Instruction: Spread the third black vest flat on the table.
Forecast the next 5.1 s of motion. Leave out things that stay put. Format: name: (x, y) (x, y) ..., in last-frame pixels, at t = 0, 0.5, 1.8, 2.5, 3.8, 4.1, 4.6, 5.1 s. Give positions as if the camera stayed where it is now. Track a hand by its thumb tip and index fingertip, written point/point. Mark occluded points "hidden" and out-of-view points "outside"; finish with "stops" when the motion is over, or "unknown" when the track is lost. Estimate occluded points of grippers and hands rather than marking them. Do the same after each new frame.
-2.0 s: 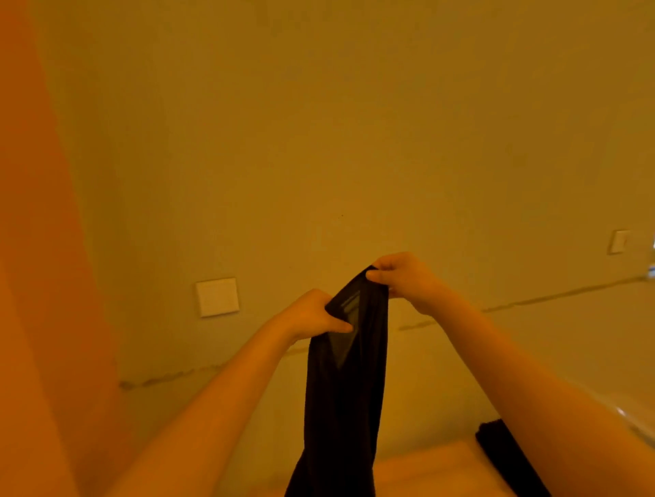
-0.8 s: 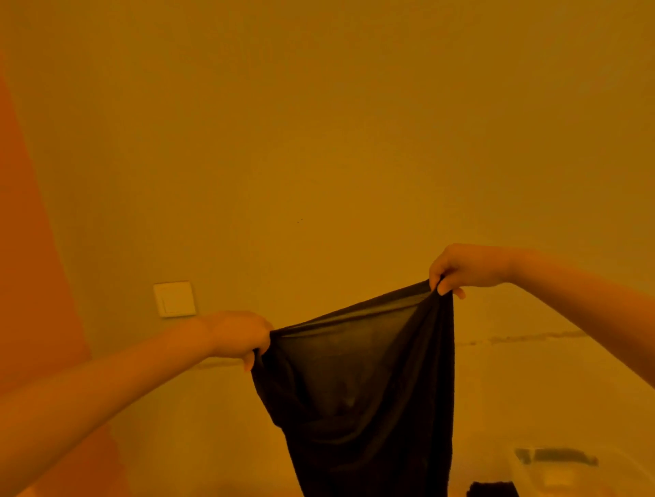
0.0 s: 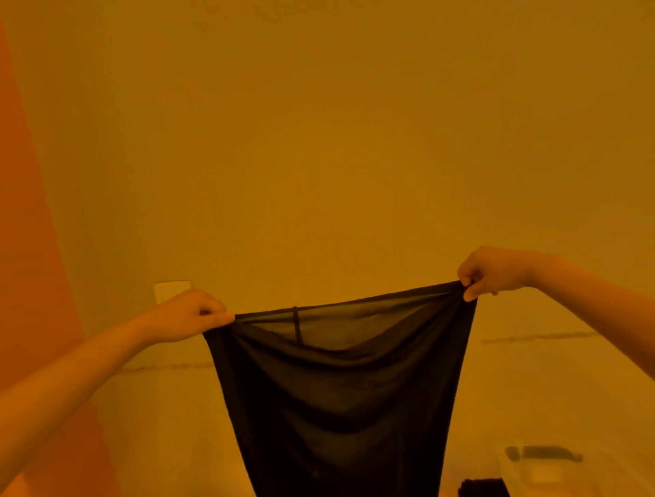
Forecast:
black vest: (345, 410) (338, 397) (348, 409) (373, 412) (320, 392) (332, 378) (342, 391) (343, 403)
left hand: (239, 319)/(209, 331) (229, 246)/(240, 252) (254, 297)/(254, 306) (306, 283)/(315, 291) (224, 275)/(227, 287) (224, 262)/(227, 262) (227, 286)/(218, 291) (220, 303)/(209, 306)
right hand: (464, 297)/(477, 291) (460, 231)/(444, 232) (429, 302)/(435, 304) (392, 319)/(382, 330) (421, 282)/(426, 287) (445, 247)/(427, 244) (446, 259)/(456, 272) (455, 298)/(462, 298)

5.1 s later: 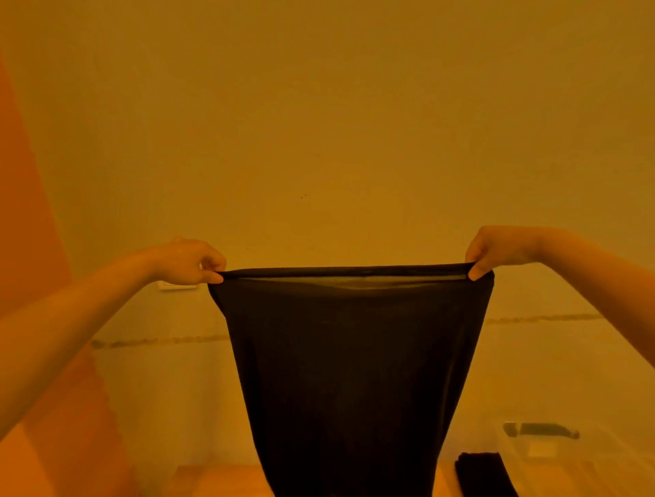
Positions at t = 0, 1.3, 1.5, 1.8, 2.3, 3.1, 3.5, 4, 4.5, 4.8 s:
black vest: (348, 381) (344, 382) (350, 371) (364, 363) (350, 375) (352, 356) (357, 365) (356, 369) (356, 376) (351, 379)
left hand: (221, 278)/(209, 280) (229, 266)/(222, 265) (229, 263)/(223, 269) (239, 267)/(248, 273) (238, 286)/(238, 290) (261, 254)/(264, 258) (241, 289)/(241, 294) (259, 278)/(237, 288) (266, 282)/(243, 286) (248, 287)/(243, 290)
right hand: (468, 277)/(475, 278) (468, 272)/(476, 276) (473, 255)/(476, 265) (479, 258)/(466, 261) (470, 271)/(474, 271) (465, 246)/(445, 249) (451, 259)/(458, 265) (462, 253)/(457, 255) (463, 265)/(465, 271) (468, 268)/(465, 271)

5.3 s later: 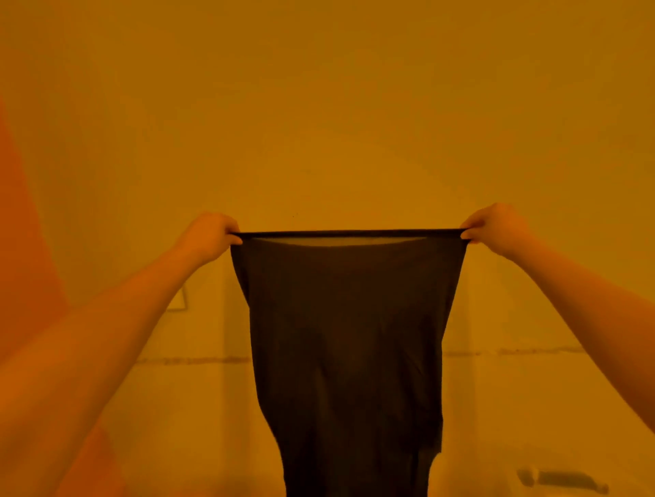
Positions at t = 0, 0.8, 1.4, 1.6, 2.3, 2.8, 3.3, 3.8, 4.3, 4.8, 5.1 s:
black vest: (348, 364) outside outside outside outside outside outside outside outside outside outside
left hand: (238, 237)/(234, 238) outside outside outside outside outside outside outside outside outside outside
right hand: (466, 233)/(462, 231) outside outside outside outside outside outside outside outside outside outside

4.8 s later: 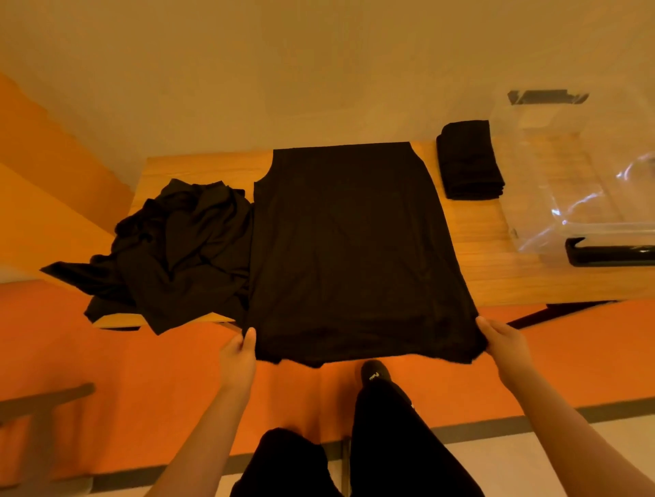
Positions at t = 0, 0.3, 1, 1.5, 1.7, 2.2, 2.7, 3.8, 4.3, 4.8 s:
black vest: (353, 256) (349, 230) (356, 230) (356, 230) (356, 230) (356, 230) (355, 234) (356, 263) (356, 256) (354, 221)
left hand: (251, 328)/(252, 349) (252, 316)/(249, 311) (311, 203)/(297, 183) (300, 181)/(289, 161) (294, 191)/(282, 184) (271, 314)/(268, 325) (291, 318)/(282, 309) (252, 358)/(259, 352) (229, 338)/(240, 341) (197, 260)/(214, 276)
right hand: (478, 318)/(468, 326) (449, 266)/(447, 257) (394, 177)/(402, 156) (378, 159)/(388, 140) (389, 175)/(395, 160) (456, 268)/(453, 272) (454, 307)/(457, 308) (507, 325)/(501, 300) (543, 297)/(525, 293) (563, 244)/(554, 269)

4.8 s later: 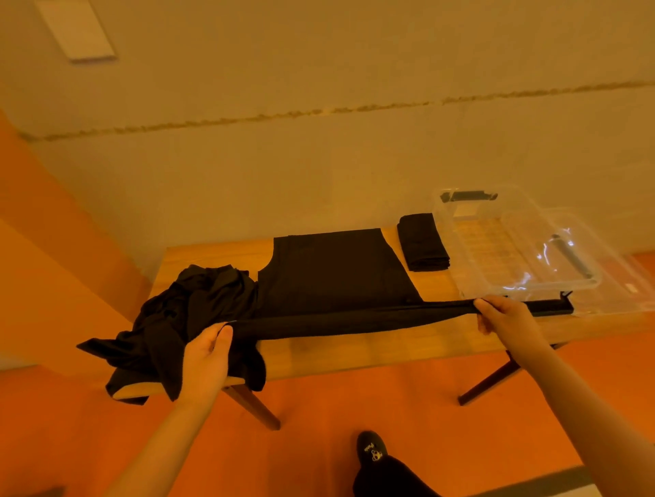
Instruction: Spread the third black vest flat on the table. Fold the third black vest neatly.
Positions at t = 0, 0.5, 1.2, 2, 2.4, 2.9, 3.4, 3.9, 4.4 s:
black vest: (338, 292) (346, 286) (350, 292) (339, 306) (343, 297) (339, 305) (339, 295) stops
left hand: (228, 325)/(240, 336) (229, 288)/(231, 314) (223, 308)/(239, 320) (238, 263)/(245, 279) (286, 260)/(280, 257) (278, 263)/(275, 258) (272, 257)/(269, 256) (299, 272)/(292, 257) (309, 309)/(297, 297)
right hand: (476, 300)/(473, 318) (466, 281)/(456, 272) (480, 272)/(473, 290) (429, 237)/(429, 258) (382, 242)/(385, 239) (381, 249)/(386, 252) (385, 239)/(387, 238) (372, 260)/(378, 246) (379, 297)/(388, 280)

